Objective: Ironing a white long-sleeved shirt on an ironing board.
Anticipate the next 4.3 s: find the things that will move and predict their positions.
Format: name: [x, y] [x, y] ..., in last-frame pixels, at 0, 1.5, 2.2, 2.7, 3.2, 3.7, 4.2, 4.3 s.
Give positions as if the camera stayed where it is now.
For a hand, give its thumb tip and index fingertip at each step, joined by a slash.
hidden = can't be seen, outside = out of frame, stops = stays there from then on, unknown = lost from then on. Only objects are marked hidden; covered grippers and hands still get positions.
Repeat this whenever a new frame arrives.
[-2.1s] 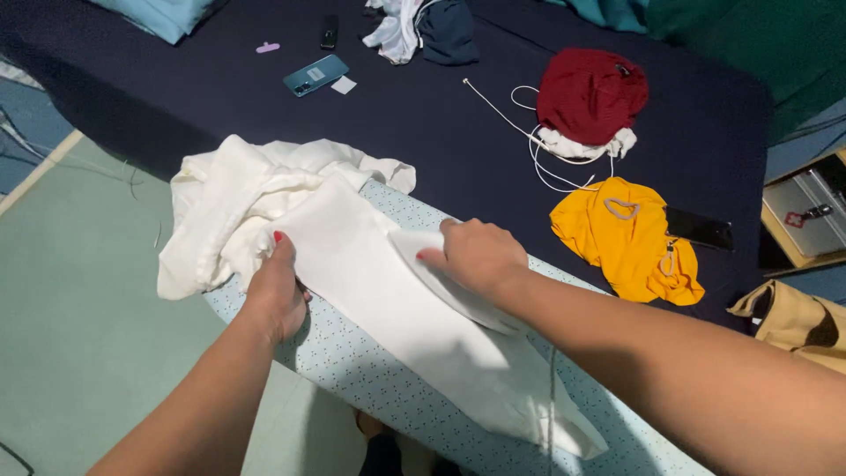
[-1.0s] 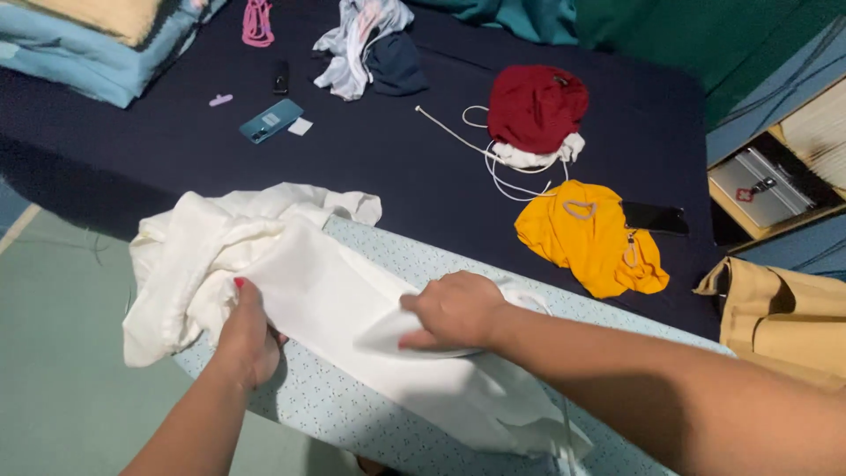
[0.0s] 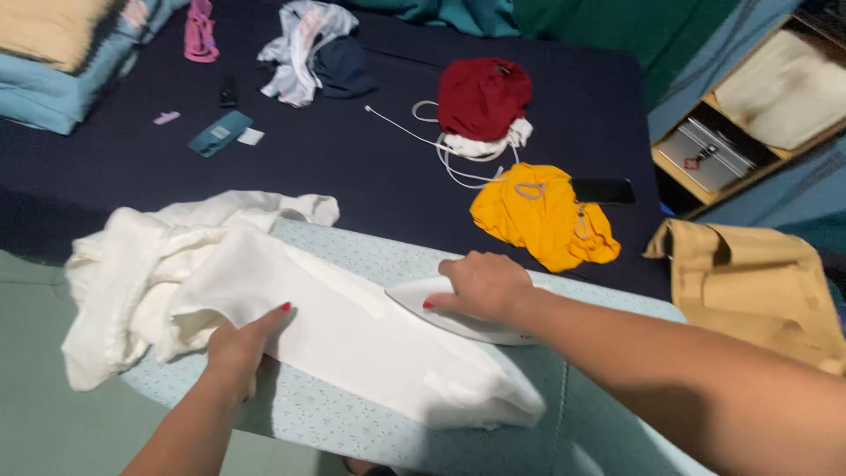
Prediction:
white clothes iron: [465, 311] [480, 305] [461, 317] [424, 298] [419, 282] [426, 292] [416, 299] [415, 295]
white long-sleeved shirt: [222, 282] [242, 297] [215, 272] [223, 282] [226, 276] [216, 283] [218, 283] [218, 276]
left hand: [280, 306]/[262, 311] [406, 358]/[408, 389] [241, 237]/[250, 245] [277, 285]/[276, 294] [281, 281]/[281, 287] [272, 284]/[271, 296] [260, 283]/[272, 290] [260, 279]/[272, 284]
right hand: [427, 306]/[451, 284] [447, 311]/[466, 286] [431, 324]/[447, 297] [388, 290]/[416, 271] [380, 265]/[413, 252] [386, 275]/[419, 260] [389, 310]/[404, 283] [387, 307]/[404, 282]

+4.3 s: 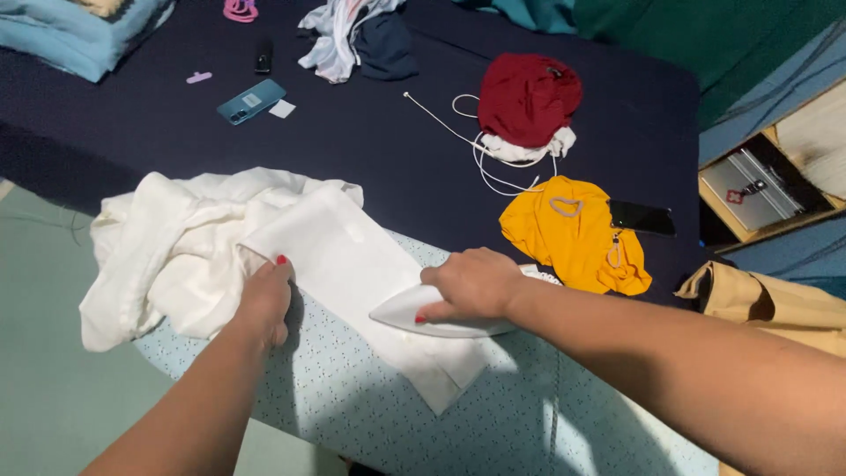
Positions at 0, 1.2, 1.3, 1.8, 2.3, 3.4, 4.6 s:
white clothes iron: [449, 312] [529, 406] [516, 401] [576, 432] [498, 405] [554, 370] [761, 450]
white long-sleeved shirt: [243, 257] [247, 252] [248, 256] [255, 259] [252, 257] [257, 268] [399, 309]
left hand: [285, 265]/[296, 270] [307, 267]/[283, 286] [314, 267]/[294, 285] [314, 273]/[292, 287] [299, 258]/[296, 267] [372, 282]/[359, 302] [506, 376]/[485, 380]
right hand: [420, 323]/[438, 295] [498, 394]/[528, 381] [486, 388]/[519, 374] [545, 400]/[572, 395] [463, 388]/[496, 375] [528, 343]/[565, 333] [762, 466]/[785, 452]

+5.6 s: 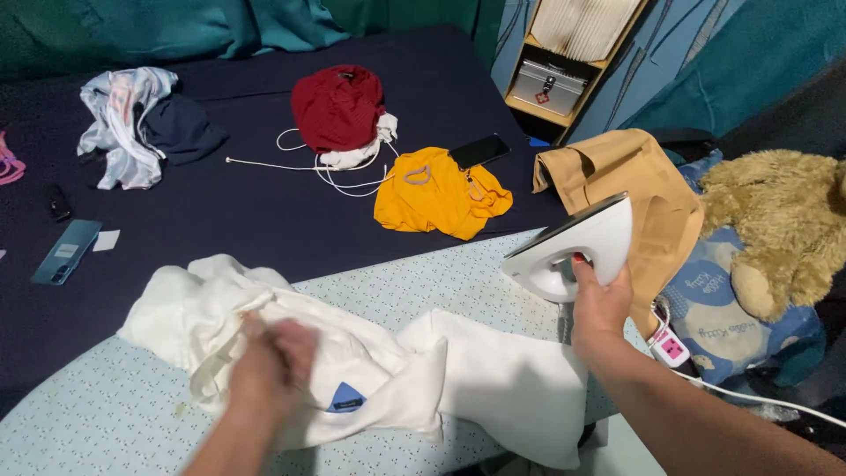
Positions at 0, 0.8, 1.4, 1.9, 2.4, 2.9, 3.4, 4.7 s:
white clothes iron: [576, 251] [571, 250] [570, 248] [571, 250] [574, 252] [573, 254] [578, 255] [547, 253]
white long-sleeved shirt: [330, 360] [381, 310] [386, 333] [381, 315] [376, 294] [346, 270] [333, 298] [304, 326]
left hand: [260, 327]/[305, 329] [418, 264]/[419, 265] [327, 254]/[350, 256] unknown
right hand: [577, 260]/[594, 250] [571, 262]/[588, 253] [568, 266]/[591, 260] [568, 272]/[601, 268] [571, 278]/[603, 274] [567, 285]/[591, 281] [571, 293]/[608, 288] [331, 336]/[313, 338]

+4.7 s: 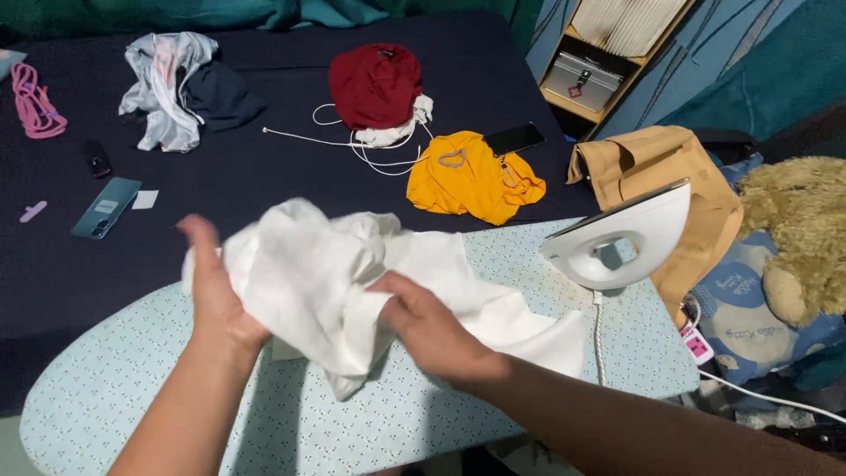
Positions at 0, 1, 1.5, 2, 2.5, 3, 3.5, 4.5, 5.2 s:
white long-sleeved shirt: [357, 291] [265, 298] [284, 342] [318, 324] [268, 342] [271, 335] [281, 340] [299, 325] [293, 323]
left hand: [172, 224]/[266, 217] [95, 182]/[129, 194] [343, 296]/[316, 249] [252, 235]/[282, 231] [317, 293]/[311, 277] [334, 273]/[342, 281] [303, 251]/[316, 258] [457, 217]/[474, 214] [338, 233]/[344, 243]
right hand: [383, 303]/[365, 303] [409, 246]/[405, 227] [420, 328]/[412, 310] [399, 257]/[428, 228] [377, 296]/[391, 275] [350, 302]/[346, 294] [332, 248]/[325, 254] [359, 278]/[342, 286] [393, 303]/[380, 306]

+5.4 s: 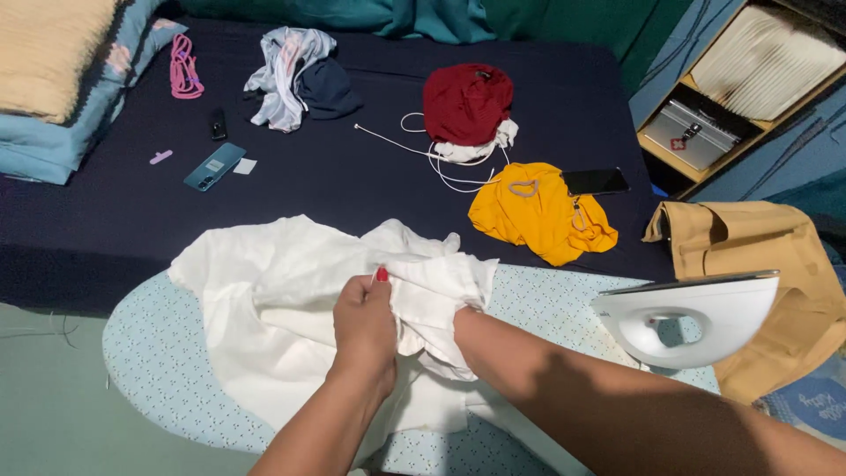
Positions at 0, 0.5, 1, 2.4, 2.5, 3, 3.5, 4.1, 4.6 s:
white long-sleeved shirt: [337, 320] [341, 324] [356, 325] [357, 345] [358, 345] [325, 331] [327, 355] [327, 330] [284, 281]
left hand: [380, 279]/[388, 288] [407, 260]/[408, 255] [456, 300]/[457, 297] [386, 233]/[376, 253] [374, 237]/[365, 258] [182, 255]/[180, 253] [371, 304]/[362, 275] [459, 421]/[478, 376] [288, 309]/[273, 275]
right hand: [437, 315]/[425, 315] [439, 299]/[430, 297] [425, 285]/[419, 280] [376, 282]/[363, 278] [375, 285]/[355, 281] [402, 274]/[381, 271] [410, 268]/[406, 281] [454, 252]/[434, 268] [430, 265]/[413, 291]

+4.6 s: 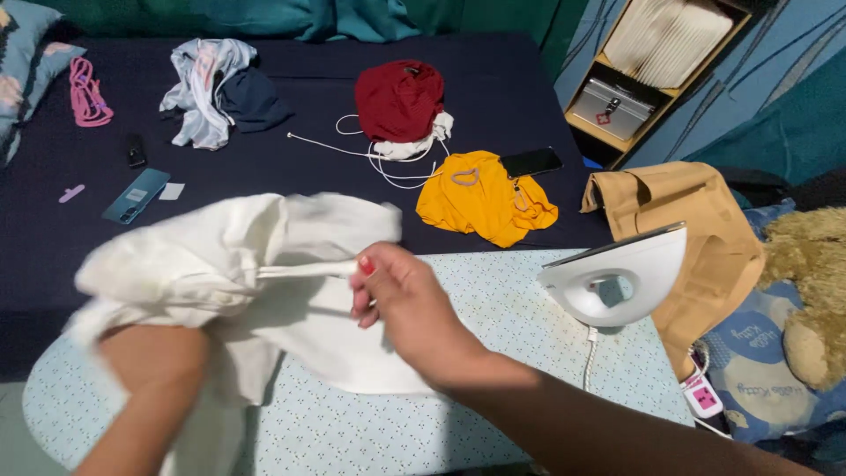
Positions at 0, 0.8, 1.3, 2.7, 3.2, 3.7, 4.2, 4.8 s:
white long-sleeved shirt: [225, 297] [200, 318] [182, 320] [191, 320] stops
left hand: [238, 327]/[217, 293] [396, 355]/[383, 316] [335, 356]/[315, 332] [398, 360]/[398, 350] [391, 352]/[389, 350] [398, 349]/[397, 346] [413, 355]/[410, 346] [421, 358]/[421, 348]
right hand: [371, 259]/[357, 287] [427, 329]/[417, 348] [416, 347]/[409, 366] [437, 366]/[427, 369] [431, 380]/[426, 363] [431, 356]/[429, 357] stops

